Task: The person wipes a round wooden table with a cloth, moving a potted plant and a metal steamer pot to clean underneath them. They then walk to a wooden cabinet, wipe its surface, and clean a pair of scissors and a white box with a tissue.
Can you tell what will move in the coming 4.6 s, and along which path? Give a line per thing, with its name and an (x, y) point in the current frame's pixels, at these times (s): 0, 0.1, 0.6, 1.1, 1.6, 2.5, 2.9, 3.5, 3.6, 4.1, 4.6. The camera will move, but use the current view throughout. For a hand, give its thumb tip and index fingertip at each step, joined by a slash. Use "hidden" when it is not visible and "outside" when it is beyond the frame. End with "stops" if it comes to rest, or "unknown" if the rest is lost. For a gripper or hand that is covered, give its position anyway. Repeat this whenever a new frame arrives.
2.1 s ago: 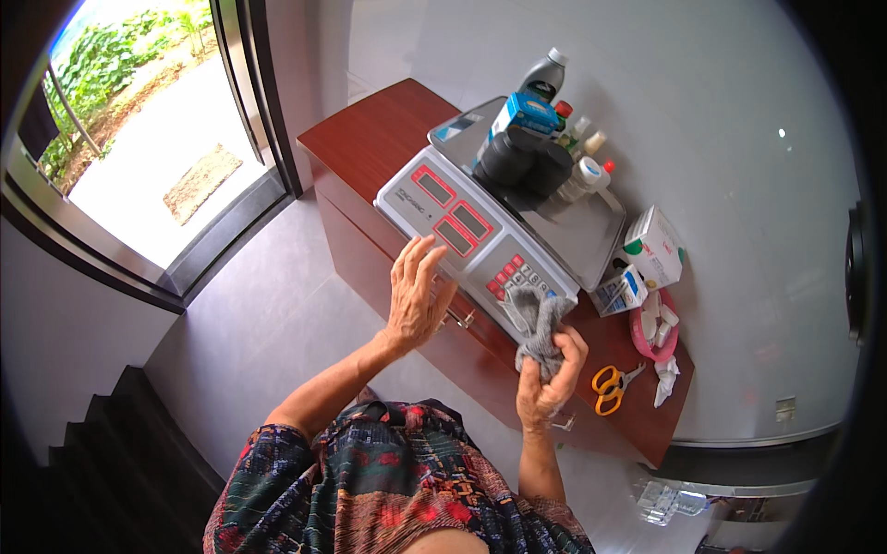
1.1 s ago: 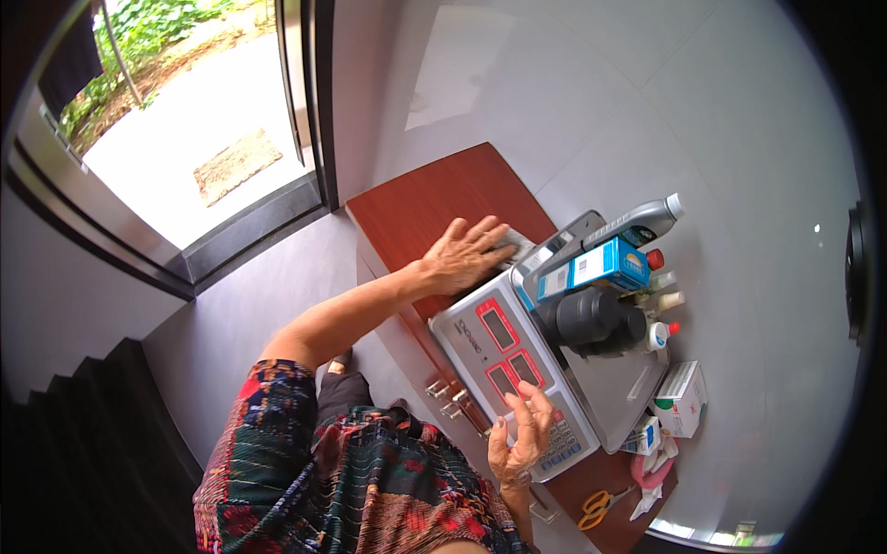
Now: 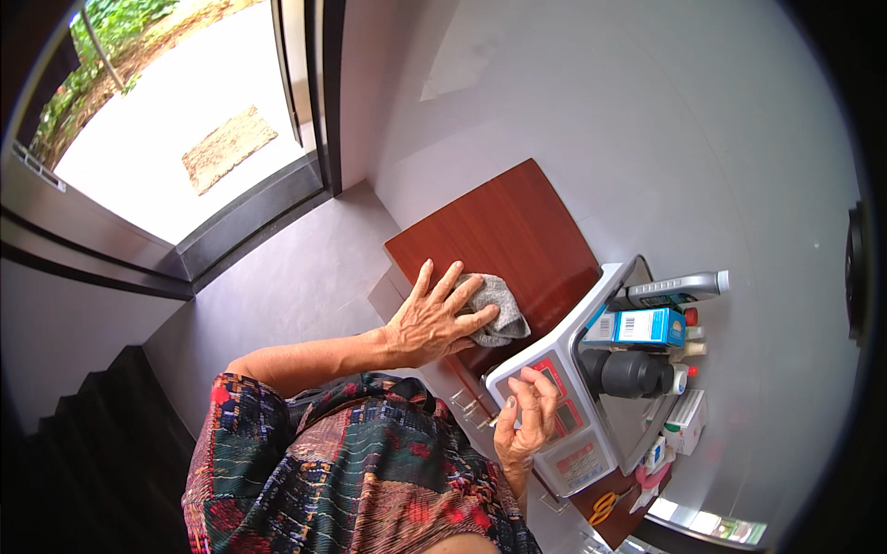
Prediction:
gray cleaning cloth: (492, 310) (494, 310) (534, 207) (518, 319) (568, 287) (461, 263) (443, 272) (425, 324) (446, 339) (385, 236) (421, 216)
left hand: (469, 346)/(497, 312) (469, 341)/(497, 306) (519, 227)/(534, 200) (490, 344)/(522, 318) (552, 300)/(577, 285) (444, 285)/(467, 259) (454, 300)/(421, 272) (433, 335)/(442, 343) (451, 346)/(460, 350) (401, 248)/(407, 242) (419, 230)/(434, 230)
right hand: (510, 398)/(512, 382) (504, 396)/(504, 380) (468, 385)/(469, 369) (448, 391)/(449, 375) (444, 407)/(446, 392) (446, 439)/(444, 429) (455, 454)/(451, 444) (437, 421)/(433, 408) (437, 423)/(433, 412) (427, 423)/(422, 411) (449, 360)/(443, 343)

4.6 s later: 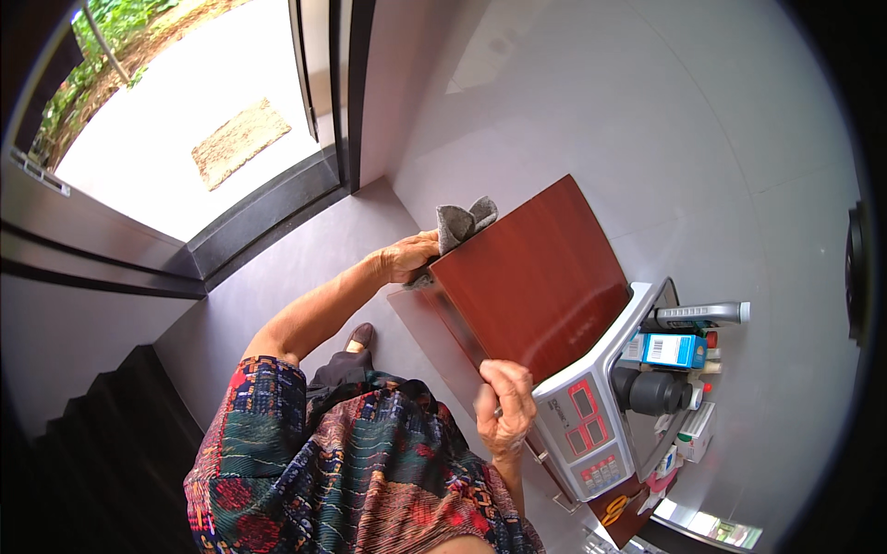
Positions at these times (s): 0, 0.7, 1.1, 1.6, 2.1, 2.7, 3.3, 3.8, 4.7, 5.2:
gray cleaning cloth: (456, 229) (539, 206) (432, 279) (502, 227) (524, 221) (435, 245) (575, 238) (589, 280) (483, 287) (509, 252)
left hand: (454, 243)/(468, 243) (548, 204)/(549, 225) (444, 284)/(446, 276) (507, 217)/(518, 214) (530, 218)/(527, 220) (435, 240)/(445, 237) (566, 254)/(596, 250) (583, 319)/(602, 313) (450, 313)/(489, 317) (494, 276)/(531, 261)
right hand: (490, 381)/(487, 366) (481, 322)/(503, 301) (483, 323)/(506, 298) (483, 322)/(508, 295) (476, 325)/(503, 300) (479, 320)/(509, 291) (474, 322)/(505, 292) (472, 316)/(507, 290) (461, 388)/(468, 377) (418, 380)/(420, 375)

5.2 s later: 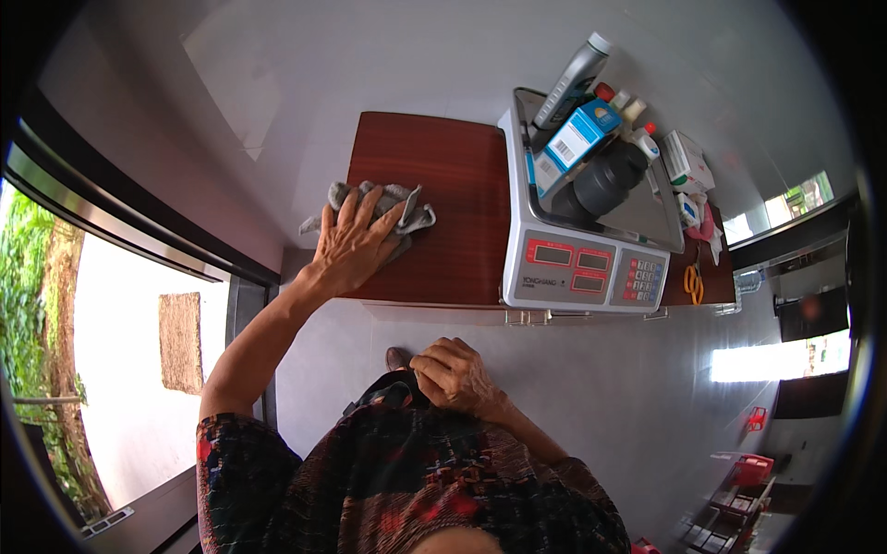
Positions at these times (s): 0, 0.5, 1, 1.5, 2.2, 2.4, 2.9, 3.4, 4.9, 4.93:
gray cleaning cloth: (384, 215) (395, 275) (428, 183) (408, 148) (408, 141) hidden hidden hidden hidden hidden
white tissue: (715, 245) (715, 245) (715, 245) (715, 245) (715, 245) (715, 245) (715, 245) (696, 233) (668, 299) (664, 311)
left hand: (391, 243)/(401, 204) (394, 294)/(425, 275) (454, 208)/(454, 182) (453, 166)/(448, 135) (387, 159)/(370, 136) (368, 218)/(345, 205) (691, 287)/(685, 279) (683, 273)/(679, 264) (676, 266)/(673, 260) (677, 267)/(674, 261)
right hand: (423, 369)/(419, 365) (464, 396)/(460, 391) (530, 414)/(531, 415) (562, 380)/(560, 378) (679, 282)/(699, 276) (675, 278)/(688, 273) (681, 299)/(694, 282) (694, 235)/(703, 222) (666, 308)/(677, 297) (665, 316)/(675, 304)

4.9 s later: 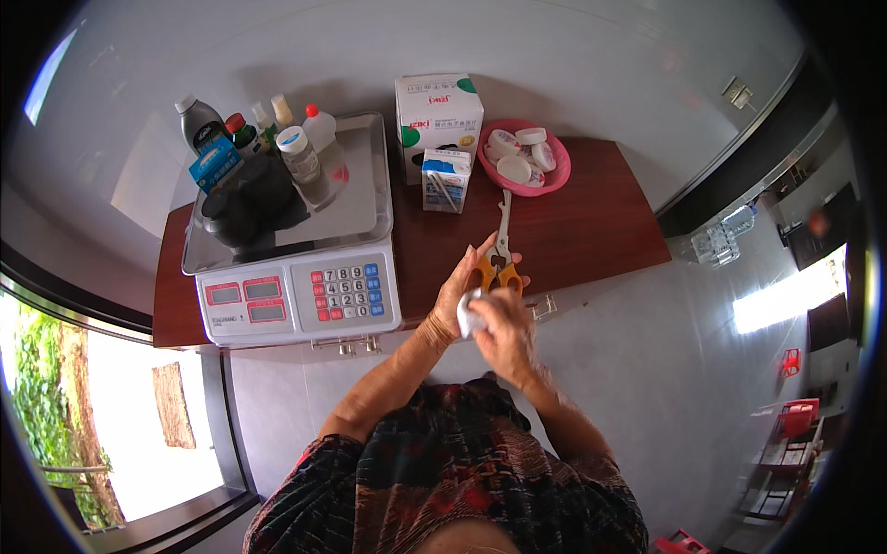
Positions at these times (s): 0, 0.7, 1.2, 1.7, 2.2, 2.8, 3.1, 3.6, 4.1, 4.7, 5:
orange-handled scissors: (499, 259) (562, 231) (555, 245) (577, 262) (568, 289) (559, 282) (519, 255) (518, 224) (525, 242) (461, 256) (456, 253)
white tissue: (471, 313) (564, 306) (602, 311) (588, 255) (557, 217) (565, 212) (529, 264) (524, 245) (536, 268) (564, 289) (567, 280)
left hand: (469, 247)/(499, 236) (549, 239)/(537, 205) (543, 253)/(519, 218) (559, 241)/(576, 234) (552, 280)/(559, 247) (540, 265)/(548, 252) (508, 248)/(513, 234) (503, 236)/(515, 224) (517, 241)/(521, 229) (479, 262)/(483, 241) (473, 260)/(473, 239)
right hand: (478, 319)/(478, 300) (566, 316)/(565, 293) (607, 319)/(606, 299) (589, 267)/(587, 243) (561, 231)/(562, 202) (569, 217)/(571, 194) (532, 282)/(534, 260) (532, 266)/(534, 240) (547, 285)/(545, 261) (569, 302)/(567, 280) (571, 293)/(571, 270)

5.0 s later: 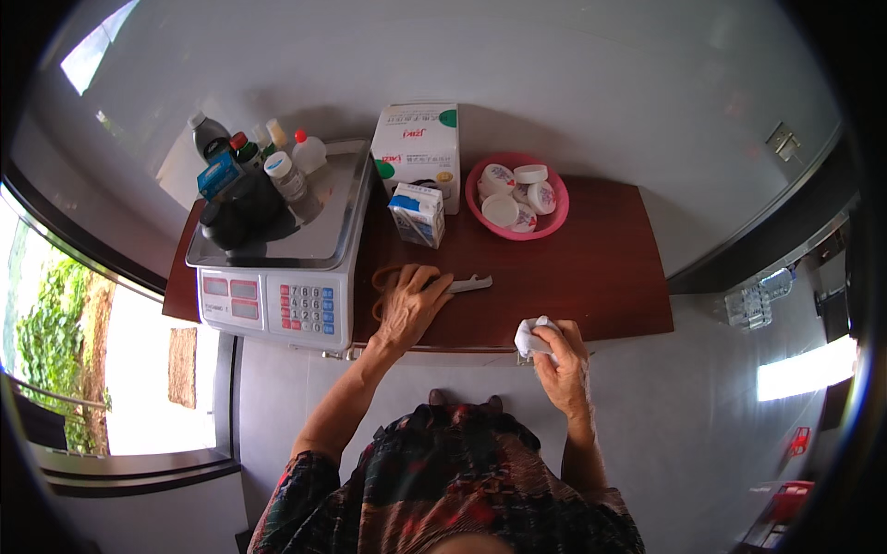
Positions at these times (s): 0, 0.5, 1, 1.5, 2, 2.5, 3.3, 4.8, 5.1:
white tissue: (534, 337) (548, 329) (574, 318) (602, 295) (653, 260) (683, 235) (640, 222) (699, 183) (657, 209)
white box with green markings: (417, 151) (417, 151) (422, 145) (413, 137) (559, 151) (651, 224) (631, 240) (643, 232) (638, 237)
left hand: (447, 296)/(449, 277) (444, 271)/(417, 226) (462, 166)/(379, 116) (439, 149)/(368, 112) (577, 199)/(499, 112) (661, 268)/(634, 196) (651, 295)/(586, 207) (653, 286)/(599, 204) (650, 285)/(600, 205)
right hand: (537, 351)/(538, 327) (553, 340)/(554, 316) (577, 325)/(579, 303) (606, 294)/(607, 275) (657, 261)/(657, 244) (668, 251)/(681, 227) (656, 234)/(645, 209) (713, 183)/(699, 154) (675, 251)/(658, 213)

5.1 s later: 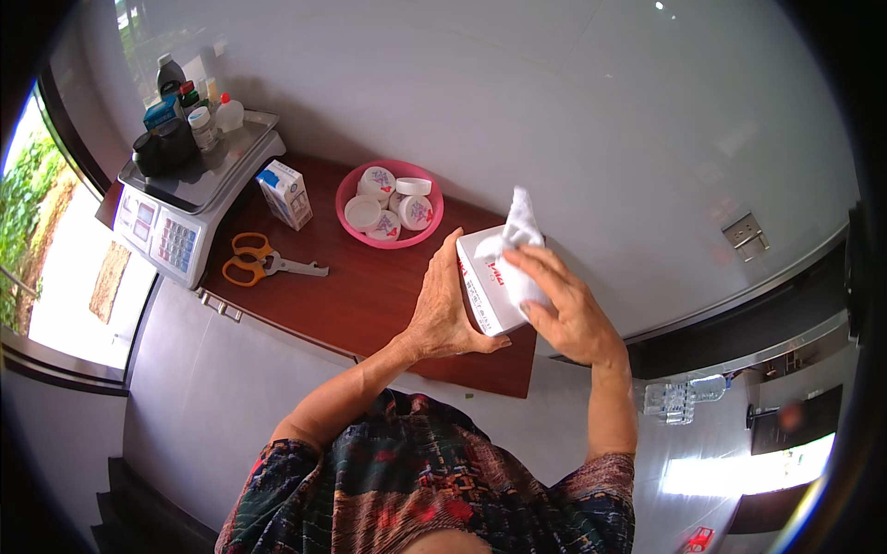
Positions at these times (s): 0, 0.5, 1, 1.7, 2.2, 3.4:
white tissue: (517, 251) (600, 298) (493, 297) (404, 308) (485, 302) (460, 288)
white box with green markings: (499, 280) (490, 286) (436, 290) (418, 306) (439, 330) (439, 355)
left hand: (500, 336)/(458, 231) (486, 349)/(447, 232) (419, 349)/(392, 245) (383, 315)/(351, 250) (424, 379)/(408, 238) (395, 410)/(417, 301)
right hand: (530, 305)/(514, 254) (622, 293)/(633, 281) (503, 275)/(503, 267) (401, 346)/(414, 310) (491, 316)/(504, 280) (474, 280)/(463, 277)

